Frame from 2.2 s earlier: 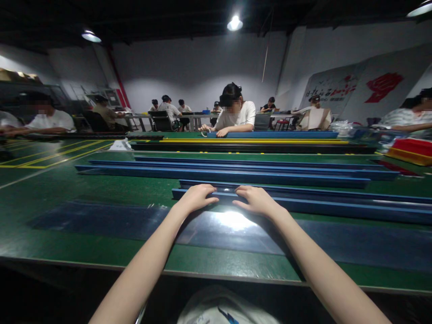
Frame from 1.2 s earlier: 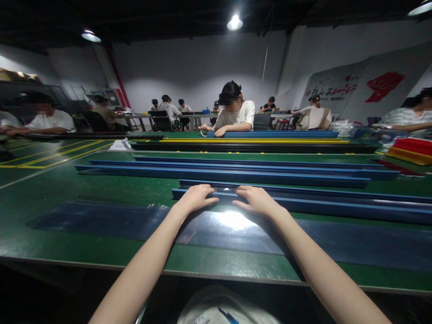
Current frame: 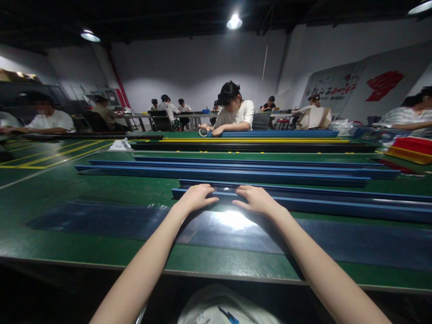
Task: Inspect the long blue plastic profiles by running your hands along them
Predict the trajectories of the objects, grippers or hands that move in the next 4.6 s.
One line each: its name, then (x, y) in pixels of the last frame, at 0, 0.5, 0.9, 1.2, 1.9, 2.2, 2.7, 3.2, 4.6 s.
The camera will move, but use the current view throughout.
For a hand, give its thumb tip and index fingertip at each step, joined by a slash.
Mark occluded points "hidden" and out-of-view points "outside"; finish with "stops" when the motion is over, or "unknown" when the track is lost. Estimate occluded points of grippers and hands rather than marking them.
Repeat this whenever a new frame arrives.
left hand: (218, 199)/(212, 198) (218, 199)/(212, 198) (218, 199)/(212, 199) (218, 199)/(212, 198) (218, 199)/(212, 198) (218, 199)/(212, 198) (218, 199)/(210, 198) (220, 202)/(208, 202) (211, 189)/(206, 195)

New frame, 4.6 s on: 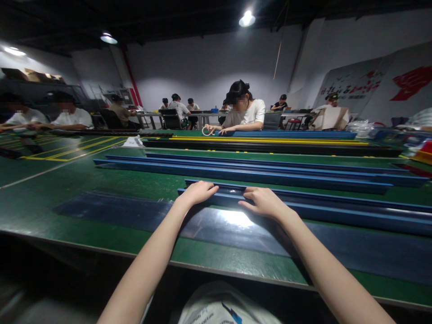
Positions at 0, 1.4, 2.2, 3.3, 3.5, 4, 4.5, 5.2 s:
left hand: (218, 188)/(213, 194) (217, 188)/(213, 195) (217, 187)/(214, 195) (217, 188)/(214, 195) (217, 187)/(214, 195) (216, 187)/(213, 195) (216, 187)/(213, 194) (203, 184)/(203, 192)

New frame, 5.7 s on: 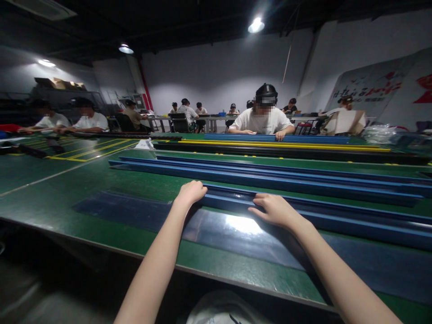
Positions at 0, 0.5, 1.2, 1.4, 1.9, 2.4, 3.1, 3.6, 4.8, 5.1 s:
long blue plastic channel profile: (314, 216) (312, 215) (331, 219) (330, 219) (329, 217) (320, 212) (310, 207) (294, 205) (257, 192) (255, 192)
left hand: (203, 188)/(200, 193) (200, 186)/(198, 191) (240, 186)/(236, 189) (262, 192)/(257, 195) (290, 196)/(280, 199) (273, 191)/(267, 194) (261, 185)/(258, 188) (240, 182)/(236, 188) (239, 177)/(236, 175) (239, 175)/(237, 174)
right hand: (250, 208)/(257, 212) (250, 208)/(258, 213) (261, 212)/(265, 212) (279, 214)/(281, 215) (318, 199)/(318, 205) (318, 214)/(314, 200) (274, 202)/(278, 190) (292, 205)/(292, 192) (287, 191)/(291, 178) (291, 183)/(291, 180)

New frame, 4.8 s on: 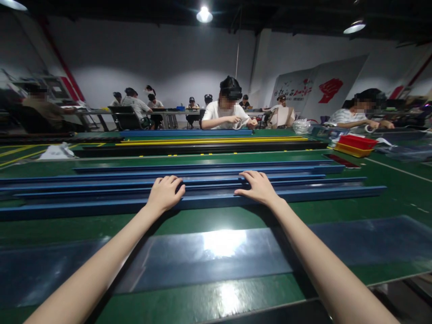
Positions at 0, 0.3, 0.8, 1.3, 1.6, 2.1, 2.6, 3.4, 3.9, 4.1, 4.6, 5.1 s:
long blue plastic channel profile: (209, 195) (209, 195) (216, 192) (219, 182) (221, 177) (225, 174) (225, 177) (218, 178) stops
long blue plastic channel profile: (213, 168) (213, 168) (213, 168) (213, 168) (213, 168) (213, 168) (213, 168) (225, 153) (221, 148) (220, 141) (222, 159) (212, 192)
left hand: (184, 186)/(183, 183) (185, 182)/(184, 180) (184, 177)/(182, 180) (180, 169)/(181, 171) (177, 165)/(178, 166) (176, 163)/(175, 166) (178, 165)/(178, 169) (202, 163)/(203, 153) (200, 157)/(201, 146) (199, 150)/(200, 137) (195, 173)/(193, 156) (173, 208)/(176, 187)
right hand: (234, 191)/(238, 176) (237, 182)/(239, 178) (237, 178)/(239, 177) (232, 169)/(233, 170) (227, 166)/(229, 166) (224, 164)/(227, 164) (230, 167)/(231, 165) (236, 162)/(234, 153) (237, 156)/(236, 146) (241, 150)/(239, 139) (256, 171)/(251, 155) (236, 202)/(233, 182)

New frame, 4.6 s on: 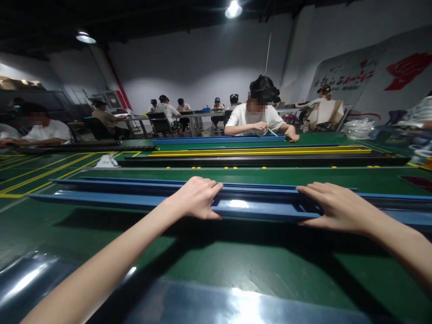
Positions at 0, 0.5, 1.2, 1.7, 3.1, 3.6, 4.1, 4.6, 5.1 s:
long blue plastic channel profile: (253, 204) (239, 242) (233, 248) (225, 246) (206, 251) (189, 249) (183, 250) (173, 249) (157, 248)
left hand: (219, 219)/(217, 193) (193, 255)/(197, 225) (189, 260)/(193, 227) (204, 257)/(203, 225) (242, 263)/(235, 229) (204, 255)/(203, 223) (219, 248)/(216, 229) (243, 244)/(237, 235) (215, 236)/(216, 229)
right hand: (301, 222)/(292, 192) (270, 261)/(265, 226) (262, 266)/(258, 229) (261, 267)/(258, 228) (263, 266)/(263, 232) (274, 266)/(274, 231) (270, 264)/(274, 235) (252, 264)/(258, 235) (283, 263)/(284, 232)

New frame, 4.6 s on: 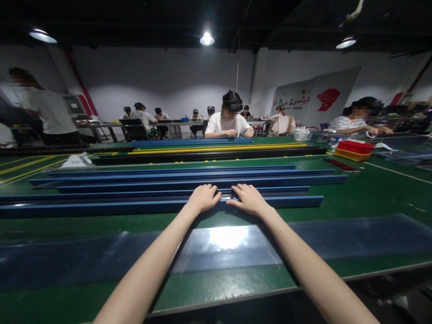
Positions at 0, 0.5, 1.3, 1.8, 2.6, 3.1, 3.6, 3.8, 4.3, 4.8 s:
long blue plastic channel profile: (165, 202) (152, 202) (155, 201) (154, 200) (149, 200) stops
left hand: (220, 193)/(216, 193) (199, 192)/(199, 191) (203, 191)/(202, 189) (228, 192)/(224, 189) stops
right hand: (226, 203)/(230, 190) (246, 200)/(247, 185) (244, 200)/(249, 187) (234, 201)/(241, 188) (235, 199)/(241, 188) (235, 200)/(240, 188) (236, 200)/(240, 188) (236, 200)/(240, 188) (236, 200)/(239, 188) (250, 193)/(251, 185)

